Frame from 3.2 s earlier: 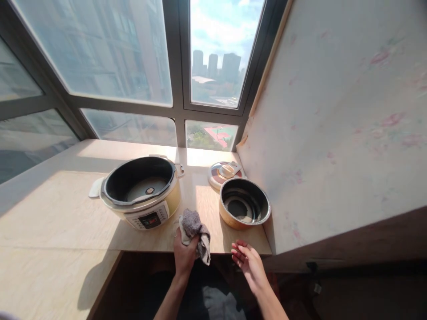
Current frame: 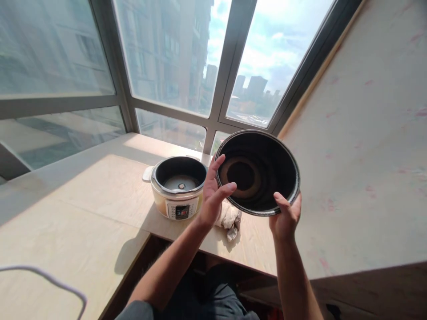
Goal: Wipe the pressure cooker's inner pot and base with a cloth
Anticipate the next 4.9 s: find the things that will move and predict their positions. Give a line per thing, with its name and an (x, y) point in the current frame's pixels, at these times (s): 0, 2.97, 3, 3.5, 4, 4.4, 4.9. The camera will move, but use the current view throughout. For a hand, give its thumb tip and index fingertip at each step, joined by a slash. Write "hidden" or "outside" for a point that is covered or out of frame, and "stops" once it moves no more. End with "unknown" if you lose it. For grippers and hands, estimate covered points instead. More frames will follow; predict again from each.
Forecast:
black-lined inner pot: (257, 173) (181, 177) stops
right hand: (274, 193)/(285, 177) (198, 179)/(206, 160) (198, 180)/(207, 160) (198, 180)/(202, 166) (212, 182)/(214, 175) (232, 207)/(228, 205) (238, 215)/(233, 212)

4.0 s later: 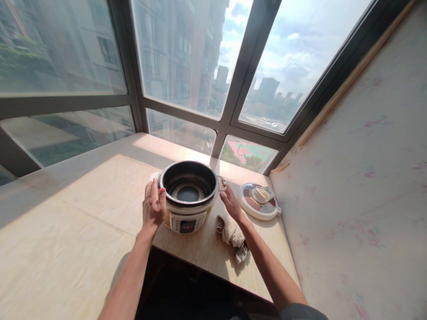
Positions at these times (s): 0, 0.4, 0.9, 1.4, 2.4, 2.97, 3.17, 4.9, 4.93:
off-white cleaning cloth: (233, 236) (239, 242) (245, 244) (239, 233) (230, 242) (232, 242) (233, 244) (189, 179) (186, 178)
left hand: (163, 189)/(157, 178) (191, 225)/(196, 220) (222, 235)/(227, 235) (219, 238)/(224, 239) (217, 244)/(220, 246) (218, 245)/(222, 249) (218, 244)/(222, 247) (153, 181)/(152, 176) (153, 181)/(152, 175)
right hand: (222, 193)/(224, 184) (243, 222)/(237, 218) (250, 232)/(243, 227) (246, 224)/(241, 219) (224, 241)/(229, 216) (230, 240)/(229, 224) (232, 241)/(231, 226) (182, 167)/(183, 164) (179, 168)/(181, 166)

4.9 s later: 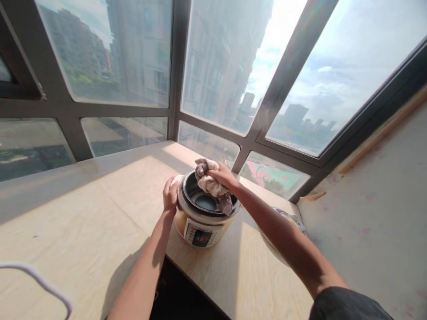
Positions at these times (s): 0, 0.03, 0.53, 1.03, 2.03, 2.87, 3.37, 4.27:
off-white cleaning cloth: (212, 184) (210, 183) (205, 198) (218, 199) (221, 183) (304, 306) (306, 305) (309, 303)
round pressure cooker lid: (286, 231) (286, 231) (286, 231) (286, 231) (286, 231) (286, 231) (286, 231) (278, 224)
left hand: (177, 181)/(177, 177) (177, 181)/(176, 176) (177, 182)/(178, 176) (176, 183)/(178, 177) (176, 183)/(180, 179) (207, 241)/(205, 237) (233, 253)/(234, 253) (230, 251)/(233, 253)
right hand: (207, 172)/(208, 169) (204, 172)/(205, 171) (196, 196)/(194, 196) (216, 197)/(216, 196) (225, 185)/(219, 176) (307, 296)/(307, 274) unknown

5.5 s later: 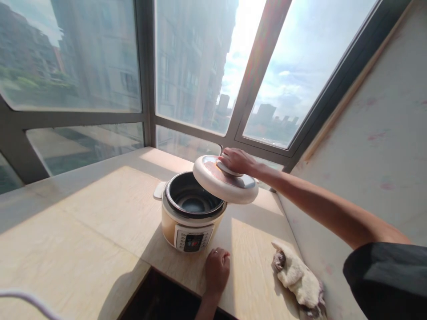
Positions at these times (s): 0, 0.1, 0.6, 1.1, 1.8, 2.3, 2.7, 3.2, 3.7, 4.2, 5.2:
round pressure cooker lid: (225, 179) (218, 178) (202, 184) (199, 187) (197, 192) (196, 194) stops
left hand: (222, 257)/(229, 258) (222, 258)/(228, 258) (222, 258)/(229, 258) (223, 259)/(230, 258) (223, 259)/(230, 259) (222, 260)/(229, 259) (222, 260)/(229, 259) (222, 259)/(229, 259) (154, 223)/(155, 220) (161, 195)/(160, 196) (166, 183)/(167, 187)
right hand: (219, 157)/(224, 159) (211, 158)/(216, 159) (192, 164)/(200, 163) (189, 169)/(197, 167) (188, 172)/(195, 171) (186, 175)/(193, 172) (187, 176)/(195, 173) (187, 177)/(194, 173) (188, 178)/(194, 173) (188, 178)/(194, 174) (187, 181)/(189, 176)

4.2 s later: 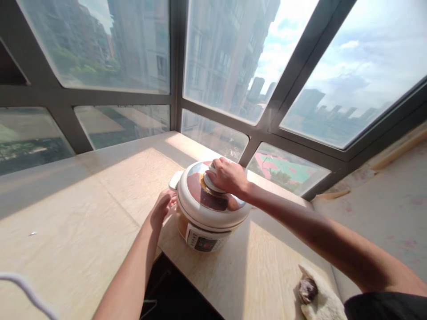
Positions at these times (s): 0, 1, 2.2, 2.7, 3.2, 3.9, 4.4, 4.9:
round pressure cooker lid: (213, 193) (212, 191) (213, 187) (213, 187) (213, 187) (213, 187) (214, 188) (231, 206)
gold and white pressure cooker base: (209, 225) (209, 225) (209, 225) (209, 225) (209, 225) (209, 225) (209, 223) (224, 246)
left hand: (177, 184)/(176, 184) (182, 173)/(183, 177) (184, 180)/(182, 181) unknown
right hand: (207, 172)/(214, 168) (205, 175)/(209, 169) (242, 178)/(237, 169) (290, 251)/(283, 242) (281, 271)/(273, 269) (273, 240)/(264, 229) (255, 197)/(244, 195) (274, 217)/(267, 220)

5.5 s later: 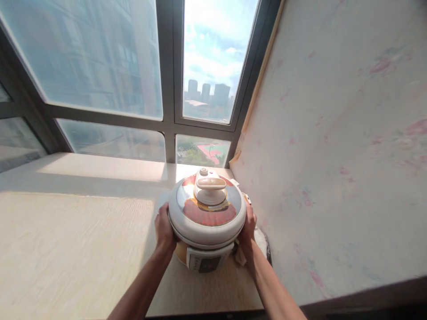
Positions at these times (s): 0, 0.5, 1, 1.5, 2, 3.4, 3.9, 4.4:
round pressure cooker lid: (207, 205) (216, 201) stops
gold and white pressure cooker base: (206, 244) (212, 236) stops
left hand: (169, 203)/(174, 209) (175, 198)/(181, 198) (163, 243)/(168, 238) (162, 256)/(168, 252) (159, 256)/(166, 253) (155, 258)/(159, 253) stops
right hand: (246, 203)/(236, 201) (256, 209)/(248, 204) unknown

